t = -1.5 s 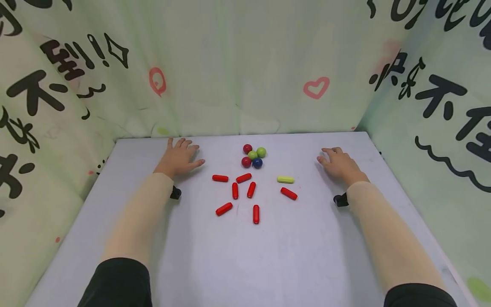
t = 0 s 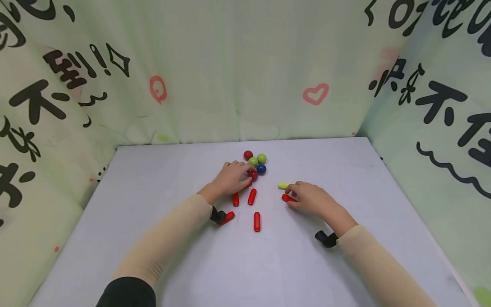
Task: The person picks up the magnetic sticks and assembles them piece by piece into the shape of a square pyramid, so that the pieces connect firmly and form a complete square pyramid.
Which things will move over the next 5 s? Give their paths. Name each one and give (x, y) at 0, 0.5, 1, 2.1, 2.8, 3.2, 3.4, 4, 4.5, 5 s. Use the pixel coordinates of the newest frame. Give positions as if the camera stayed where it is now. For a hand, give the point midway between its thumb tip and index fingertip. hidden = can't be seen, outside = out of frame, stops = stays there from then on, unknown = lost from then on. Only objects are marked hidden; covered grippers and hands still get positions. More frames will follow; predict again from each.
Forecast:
red magnetic ball: (253, 176) (267, 190) (269, 198) (268, 212) (269, 227) (259, 225) (255, 226) (246, 223) stops
blue magnetic ball: (261, 170) (261, 170) (261, 170) (261, 170) (261, 170) (261, 170) (261, 170) (261, 170) (265, 174) (270, 181)
red magnetic stick: (249, 183) (260, 189) hidden (278, 206) (282, 224) (272, 224) (269, 224) (261, 223) stops
red magnetic stick: (257, 222) (257, 222) (257, 222) (257, 220) (265, 209) stops
left hand: (259, 175) (273, 189) (275, 195) (266, 222) (268, 216) (266, 228) (264, 224) (255, 222) stops
right hand: (293, 198) (289, 200) (290, 200) (281, 207) (284, 226) (273, 224) (270, 224) (275, 174) (268, 174) (274, 183)

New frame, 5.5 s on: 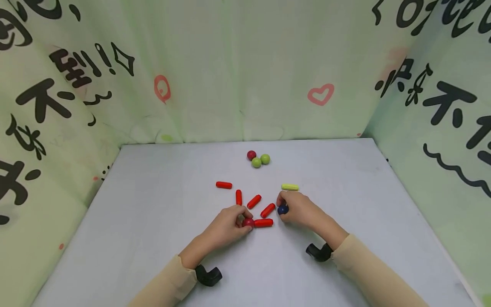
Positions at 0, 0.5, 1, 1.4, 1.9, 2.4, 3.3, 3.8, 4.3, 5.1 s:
red magnetic ball: (249, 224) (248, 224) (248, 223) (248, 228) (249, 235) (249, 242) (255, 241) stops
blue magnetic ball: (282, 209) (283, 218) (278, 221) (279, 224) (280, 225) (270, 218) (258, 210) stops
red magnetic stick: (268, 211) (268, 211) (268, 211) (267, 208) (287, 205) (292, 214) (273, 208) stops
left hand: (258, 223) (258, 223) (260, 222) (270, 221) (281, 224) (276, 217) (265, 209) stops
right hand: (285, 210) (284, 219) (277, 206) (274, 206) (292, 205) (297, 215) (276, 209) (275, 206) (274, 206) (276, 166)

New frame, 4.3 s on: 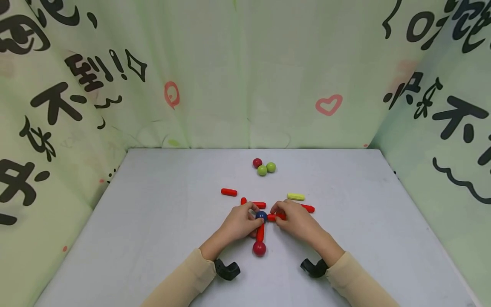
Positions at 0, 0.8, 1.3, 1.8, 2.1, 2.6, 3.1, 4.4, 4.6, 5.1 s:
red magnetic ball: (259, 248) (260, 249) (260, 249) (260, 249) (260, 249) (260, 248) (260, 248) (264, 254) (264, 254) (277, 261)
blue magnetic ball: (261, 217) (260, 217) (260, 217) (260, 217) (260, 217) (261, 217) (261, 217) (261, 220) (260, 222) (258, 232)
green magnetic ball: (271, 167) (270, 167) (269, 187) (283, 198) (293, 206) (289, 206) (297, 202) (289, 215) (289, 216) (279, 214)
red magnetic stick: (260, 233) (260, 233) (260, 233) (260, 234) (260, 233) (260, 233) (260, 233) (262, 236) (262, 237) (267, 246)
red magnetic stick: (308, 208) (308, 208) (308, 208) (303, 208) (301, 208) (307, 214) (314, 219) (313, 210) (314, 214) (307, 219)
left hand: (268, 216) (267, 216) (267, 217) (267, 217) (268, 217) (268, 217) (268, 217) (266, 218) (270, 222) (270, 238)
right hand: (280, 215) (282, 174) (275, 186) (287, 199) (296, 207) (294, 207) (302, 203) (315, 208) (320, 211) (311, 218)

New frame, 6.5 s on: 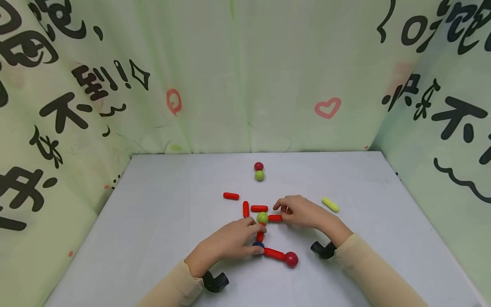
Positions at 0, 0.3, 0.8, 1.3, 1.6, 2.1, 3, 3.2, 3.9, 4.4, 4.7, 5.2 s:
red magnetic ball: (292, 259) (291, 260) (291, 260) (291, 260) (291, 261) (291, 259) (296, 248) (298, 243) (290, 227) stops
blue magnetic ball: (258, 247) (258, 248) (258, 248) (258, 249) (258, 249) (258, 249) (264, 254) (273, 261) (291, 260) stops
green magnetic ball: (262, 218) (263, 218) (263, 219) (264, 218) (266, 218) (266, 216) (256, 220) (256, 225) (257, 252) stops
green magnetic ball: (259, 176) (259, 176) (273, 192) (289, 197) (300, 206) (299, 214) (280, 213) (274, 214) (261, 221) stops
yellow-green magnetic stick: (331, 205) (331, 205) (331, 205) (331, 205) (331, 205) (331, 205) (331, 205) (331, 205) (325, 205) (321, 205) (304, 202) (279, 210)
red magnetic stick: (275, 254) (274, 254) (274, 255) (274, 255) (274, 255) (274, 254) (281, 251) (286, 252) (291, 243) stops
red magnetic stick: (260, 235) (261, 236) (260, 236) (261, 235) (260, 237) (260, 236) (259, 238) (262, 246) (274, 256) stops
red magnetic stick: (276, 218) (277, 219) (277, 220) (278, 220) (278, 220) (277, 219) (268, 218) (264, 223) (259, 236) stops
left hand: (270, 241) (270, 241) (270, 242) (274, 219) (278, 218) (278, 218) (269, 222) (268, 226) (266, 222) stops
right hand: (285, 210) (279, 188) (274, 187) (291, 199) (300, 207) (299, 215) (304, 234) (303, 234) (316, 205) (328, 206) (310, 204) (287, 212)

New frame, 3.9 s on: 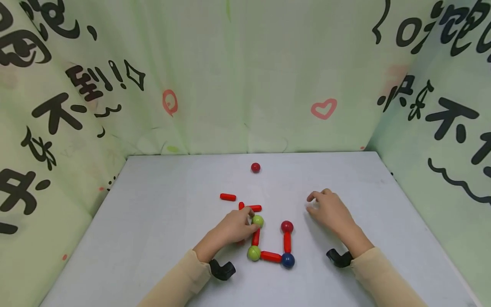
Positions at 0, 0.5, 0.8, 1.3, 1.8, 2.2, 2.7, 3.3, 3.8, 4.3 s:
red magnetic ball: (287, 227) (287, 227) (287, 227) (287, 227) hidden hidden hidden (286, 214) (286, 215) (284, 208)
blue magnetic ball: (288, 260) (288, 260) (288, 260) (288, 260) (288, 260) (290, 254) (291, 245) (290, 244) (289, 245) (287, 238)
green magnetic ball: (254, 253) (254, 253) (254, 253) (254, 253) (254, 253) (256, 250) (259, 244) (258, 242) (257, 241) (256, 234)
green magnetic ball: (258, 222) (258, 221) (258, 221) (258, 221) (258, 221) (258, 218) (257, 212) (257, 212) (256, 212) (256, 206)
yellow-green magnetic stick: (322, 205) (318, 205) (301, 203) (276, 211) (273, 221) (272, 217) (269, 214) (271, 213) (271, 213) (270, 207)
red magnetic stick: (288, 243) (288, 243) (288, 243) (288, 243) (288, 243) (289, 238) (288, 232) (289, 229) (287, 230) (286, 223)
red magnetic stick: (271, 257) (271, 257) (271, 257) (271, 257) (271, 257) (273, 252) (275, 245) (274, 243) (273, 244) (271, 236)
red magnetic stick: (255, 237) (255, 237) (255, 237) (255, 237) (255, 237) (257, 234) (258, 228) (257, 226) (257, 226) (256, 219)
red magnetic stick: (255, 208) (255, 208) (255, 208) (255, 208) (255, 208) (255, 208) (255, 208) (258, 204) (254, 202) (251, 193)
left hand: (263, 223) (264, 219) (264, 220) (264, 220) (263, 221) (263, 217) (263, 212) (263, 205) (261, 203) (261, 192)
right hand: (313, 205) (325, 206) (307, 204) (284, 213) (281, 221) (281, 218) (280, 213) (290, 215) (290, 216) (289, 210)

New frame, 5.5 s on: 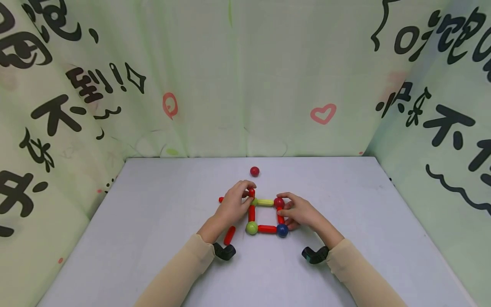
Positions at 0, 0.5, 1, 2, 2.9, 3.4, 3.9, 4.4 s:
red magnetic stick: (229, 235) (229, 235) (229, 235) (231, 232) (241, 216) (248, 215) (251, 217) (252, 218)
left hand: (261, 192) (257, 193) (241, 210) (243, 232) (252, 216) (259, 213) (261, 215) (259, 224)

